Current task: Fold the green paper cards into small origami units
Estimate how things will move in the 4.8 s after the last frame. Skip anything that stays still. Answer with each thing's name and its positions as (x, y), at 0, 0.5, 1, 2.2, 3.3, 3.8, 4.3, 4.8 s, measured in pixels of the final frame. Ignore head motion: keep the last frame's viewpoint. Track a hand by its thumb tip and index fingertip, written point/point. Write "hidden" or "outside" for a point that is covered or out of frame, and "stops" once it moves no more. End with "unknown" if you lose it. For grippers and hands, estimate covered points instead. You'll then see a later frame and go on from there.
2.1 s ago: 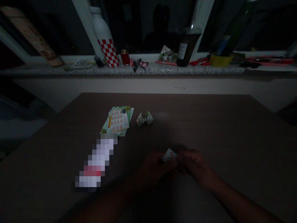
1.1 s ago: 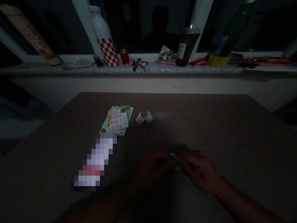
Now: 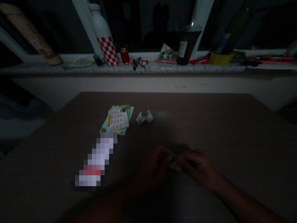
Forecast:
small folded green paper unit: (175, 162) (176, 163) (176, 162) (176, 158) (175, 151) (177, 159) (175, 151) (178, 163)
left hand: (172, 156)/(171, 158) (175, 165)/(175, 165) (173, 157)/(173, 161) (174, 158)/(173, 162) (170, 150)/(169, 158) (180, 165)/(173, 171) (175, 158)/(173, 166) (176, 160)/(175, 161)
right hand: (177, 160)/(182, 171) (177, 168)/(183, 175) (176, 157)/(175, 160) (177, 156)/(176, 160) (176, 155)/(174, 156) (179, 152)/(177, 158) (181, 152)/(177, 153) (179, 157)/(179, 168)

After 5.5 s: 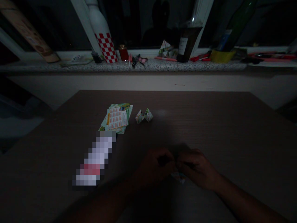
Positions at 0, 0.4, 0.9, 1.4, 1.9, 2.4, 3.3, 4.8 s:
small folded green paper unit: (179, 177) (186, 173) (174, 174) (170, 170) (176, 157) (175, 164) (186, 162) (182, 158)
left hand: (175, 165)/(173, 167) (171, 165)/(172, 167) (174, 169)/(173, 166) (168, 179)/(175, 168) (173, 156)/(171, 161) (171, 161)/(173, 161) (175, 168)/(175, 169) (183, 164)/(176, 174)
right hand: (177, 163)/(186, 176) (183, 155)/(190, 169) (180, 151)/(184, 162) (180, 152)/(183, 162) (175, 161)/(171, 159) (176, 159)/(177, 167) (186, 146)/(186, 154) (184, 145)/(181, 148)

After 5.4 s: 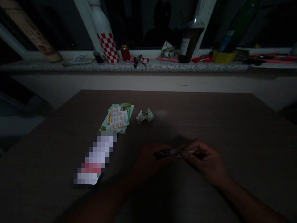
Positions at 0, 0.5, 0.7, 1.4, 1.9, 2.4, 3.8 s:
small folded green paper unit: (175, 152) (175, 155) (175, 154) (175, 154) (176, 157) (173, 158) (179, 162)
left hand: (177, 160)/(175, 152) (174, 159)/(175, 154) (174, 157)/(175, 154) (173, 153)/(172, 159) (175, 154)/(173, 159) (172, 155)/(168, 151) (174, 166)/(174, 169)
right hand: (181, 153)/(184, 154) (178, 159)/(173, 154) (179, 157)/(173, 155) (177, 154)/(175, 157) (175, 155)/(174, 161) (175, 164)/(172, 159) (178, 166)/(179, 171)

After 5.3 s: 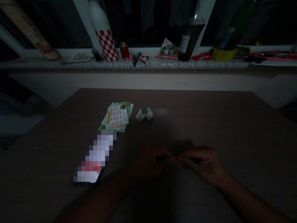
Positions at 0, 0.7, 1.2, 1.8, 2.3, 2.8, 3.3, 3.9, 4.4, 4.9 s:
left hand: (174, 161)/(171, 164) (176, 165)/(179, 164) (176, 165)/(179, 163) (176, 164)/(178, 164) (177, 166)/(178, 164) (174, 161)/(176, 161) (169, 156)/(172, 156) (173, 159)/(175, 160) (170, 151)/(174, 154) (175, 159)/(172, 159)
right hand: (179, 160)/(178, 165) (182, 162)/(181, 165) (182, 162)/(182, 165) (184, 162)/(184, 165) (184, 163)/(185, 165) (182, 160)/(181, 163) (187, 153)/(187, 157) (183, 159)/(180, 160) (183, 155)/(181, 156) (177, 158)/(176, 160)

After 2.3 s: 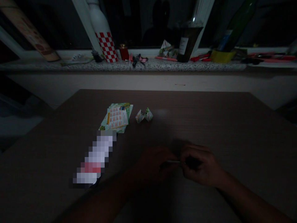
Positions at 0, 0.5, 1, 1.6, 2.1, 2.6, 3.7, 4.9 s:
small folded green paper unit: (174, 162) (176, 159) (174, 156) (176, 158) (176, 156) (177, 156) (175, 157) (169, 149)
left hand: (177, 167)/(178, 164) (174, 161)/(175, 161) (169, 157)/(172, 157) (173, 159)/(175, 160) (169, 152)/(174, 154) (175, 160)/(172, 159) (169, 149)/(160, 168) (169, 152)/(168, 151)
right hand: (184, 163)/(184, 166) (182, 161)/(180, 164) (186, 153)/(186, 158) (182, 160)/(179, 161) (183, 155)/(181, 157) (176, 158)/(176, 161) (176, 160)/(175, 155) (173, 150)/(172, 153)

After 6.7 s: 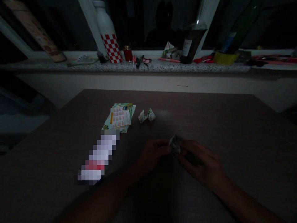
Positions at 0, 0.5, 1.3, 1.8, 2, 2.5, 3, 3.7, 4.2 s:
small folded green paper unit: (174, 145) (173, 148) (151, 111) (150, 114) (150, 114) hidden hidden (149, 115) (149, 115)
flat green printed paper card: (121, 118) (121, 118) (121, 118) (121, 118) (121, 118) (121, 118) (121, 120) (124, 131) (162, 157)
left hand: (173, 149)/(174, 147) (173, 150)/(175, 149) (155, 136)/(154, 134) (157, 137)/(156, 135) (158, 139)/(158, 135) (143, 156)/(142, 152) (143, 153)/(139, 150) (153, 151)/(147, 159) (151, 158)/(158, 150)
right hand: (180, 156)/(176, 146) (177, 155)/(169, 146) (152, 114)/(152, 115) (152, 118)/(153, 121) (153, 118)/(153, 121) (134, 126)/(133, 123) (131, 125)/(133, 126) (141, 138)/(139, 137) (180, 150)/(173, 150)

